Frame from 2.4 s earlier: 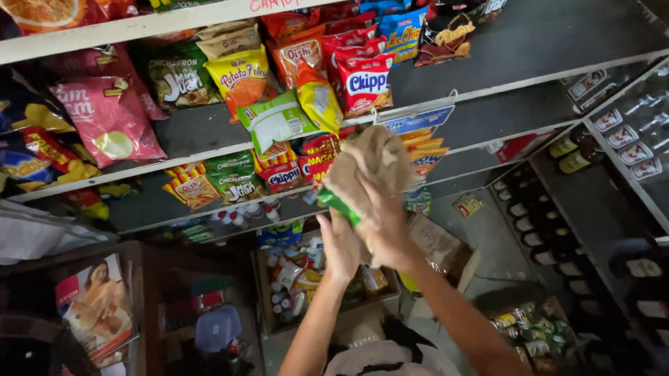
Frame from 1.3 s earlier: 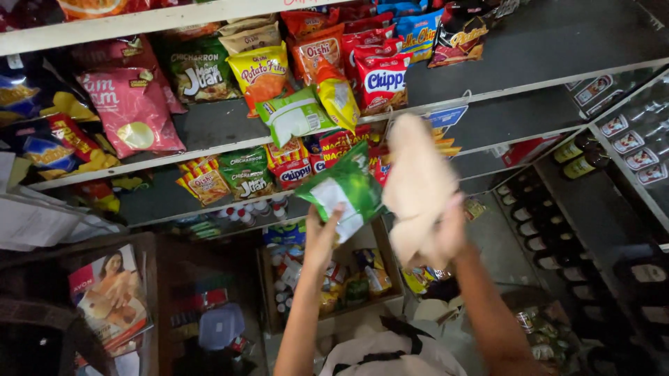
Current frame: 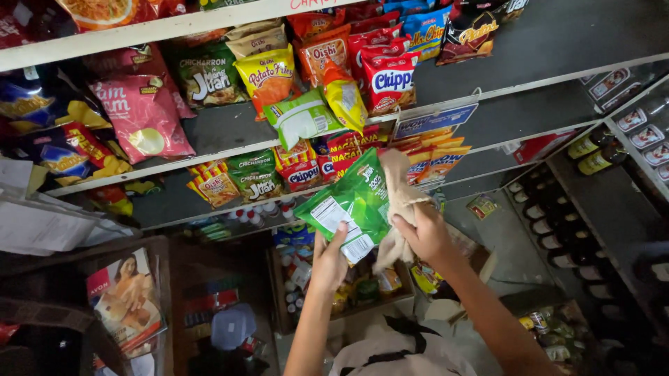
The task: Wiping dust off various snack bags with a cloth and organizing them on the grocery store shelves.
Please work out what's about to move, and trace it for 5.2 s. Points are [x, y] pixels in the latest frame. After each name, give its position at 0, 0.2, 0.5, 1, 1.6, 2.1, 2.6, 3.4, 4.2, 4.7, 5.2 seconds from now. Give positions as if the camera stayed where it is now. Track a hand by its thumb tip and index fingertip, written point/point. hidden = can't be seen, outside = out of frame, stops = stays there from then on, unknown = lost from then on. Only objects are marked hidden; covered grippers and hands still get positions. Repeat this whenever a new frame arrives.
beige cloth: [399, 204] [422, 205] [364, 195] [386, 198] [412, 211] [432, 192] [362, 185] [349, 150] [363, 153] stops
green Chicharron snack bag: [350, 207] [342, 204] [324, 218] [342, 210] [372, 214] [358, 214] [338, 223] [341, 206] [575, 48] [526, 8] [511, 15]
left hand: [342, 226]/[338, 209] [329, 224]/[323, 208] [341, 230]/[350, 217] [323, 229]/[348, 226] [342, 220]/[332, 197] [341, 227]/[333, 216] [329, 228]/[327, 218] [310, 220]/[310, 213] [535, 66]/[527, 51] [530, 42]/[514, 16] [522, 33]/[512, 1]
right hand: [396, 215]/[406, 200] [418, 213]/[420, 192] [354, 233]/[356, 212] [384, 212]/[382, 193] [400, 215]/[401, 194] [458, 194]/[442, 184] [375, 188]/[366, 176] [384, 164]/[374, 153] [567, 69]/[577, 51] [524, 23]/[529, 9] [504, 31]/[526, 9]

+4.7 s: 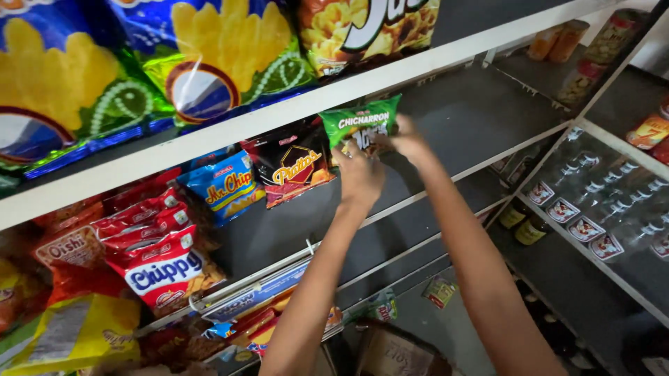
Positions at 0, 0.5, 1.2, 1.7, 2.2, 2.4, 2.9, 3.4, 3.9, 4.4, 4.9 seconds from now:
beige cloth: [157, 371] [157, 371] [157, 371] [157, 371] [157, 371] [157, 371] [157, 371] [157, 371] outside outside outside
green Chicharron snack bag: [361, 128] [355, 132] [358, 129] [318, 153] stops
left hand: [376, 163]/[349, 139] [365, 154]/[342, 125] [373, 164]/[362, 138] [153, 328]/[151, 298] outside outside outside outside outside outside outside
right hand: [371, 139]/[373, 122] [363, 141]/[379, 117] [383, 147]/[381, 123] [203, 295]/[188, 282] outside outside/[7, 271] outside outside outside outside outside

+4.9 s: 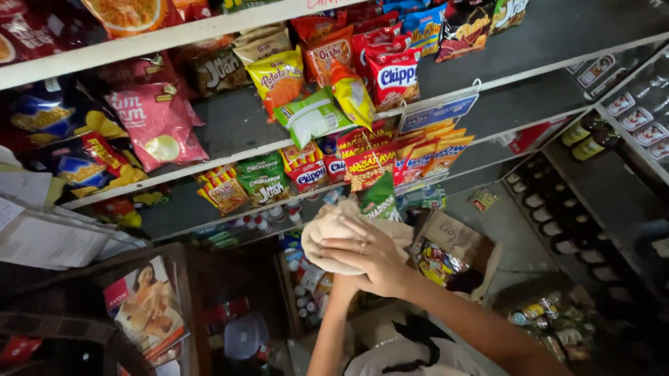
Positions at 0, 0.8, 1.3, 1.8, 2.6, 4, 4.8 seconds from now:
beige cloth: [340, 232] [350, 208] [387, 190] [449, 168] [361, 223] [441, 164] [363, 212]
green Chicharron snack bag: [378, 204] [362, 171] [355, 214] [372, 195] [361, 184] [374, 200] [377, 180]
left hand: [354, 235]/[358, 223] [343, 224]/[355, 212] [331, 222]/[340, 213] [341, 207]/[363, 200] [339, 212]/[357, 208] [368, 216]/[361, 204] [376, 232]/[366, 215]
right hand: [344, 256]/[330, 239] [346, 255]/[332, 242] [379, 185]/[384, 152] [467, 162]/[465, 141] [363, 255]/[363, 243] [441, 167]/[442, 154] [374, 240]/[359, 231]

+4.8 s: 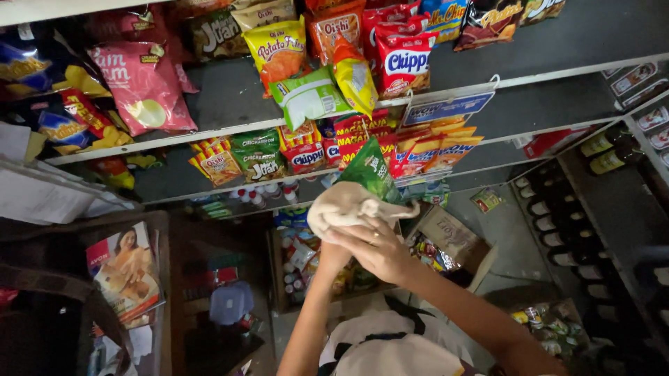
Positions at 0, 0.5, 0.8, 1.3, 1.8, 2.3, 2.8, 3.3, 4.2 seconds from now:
beige cloth: [347, 209] [376, 171] [399, 185] [343, 212] [373, 188] [376, 191] [416, 189] [344, 194] [361, 131]
green Chicharron snack bag: [369, 175] [340, 207] [340, 196] [360, 174] [330, 196] [352, 189] [365, 197] [368, 153] [342, 184]
left hand: [361, 228]/[354, 210] [350, 222]/[340, 210] [342, 217]/[332, 206] [331, 209]/[345, 195] [313, 211]/[338, 191] [315, 228]/[344, 199] [343, 217]/[341, 189] [349, 216]/[333, 186] [325, 195]/[322, 182]
right hand: [356, 238]/[341, 228] [388, 185]/[381, 168] [405, 198]/[405, 182] [336, 247]/[321, 232] [374, 216]/[359, 199] [353, 228]/[375, 167] [400, 184]/[408, 167] [323, 229]/[313, 200] [365, 157]/[357, 146]

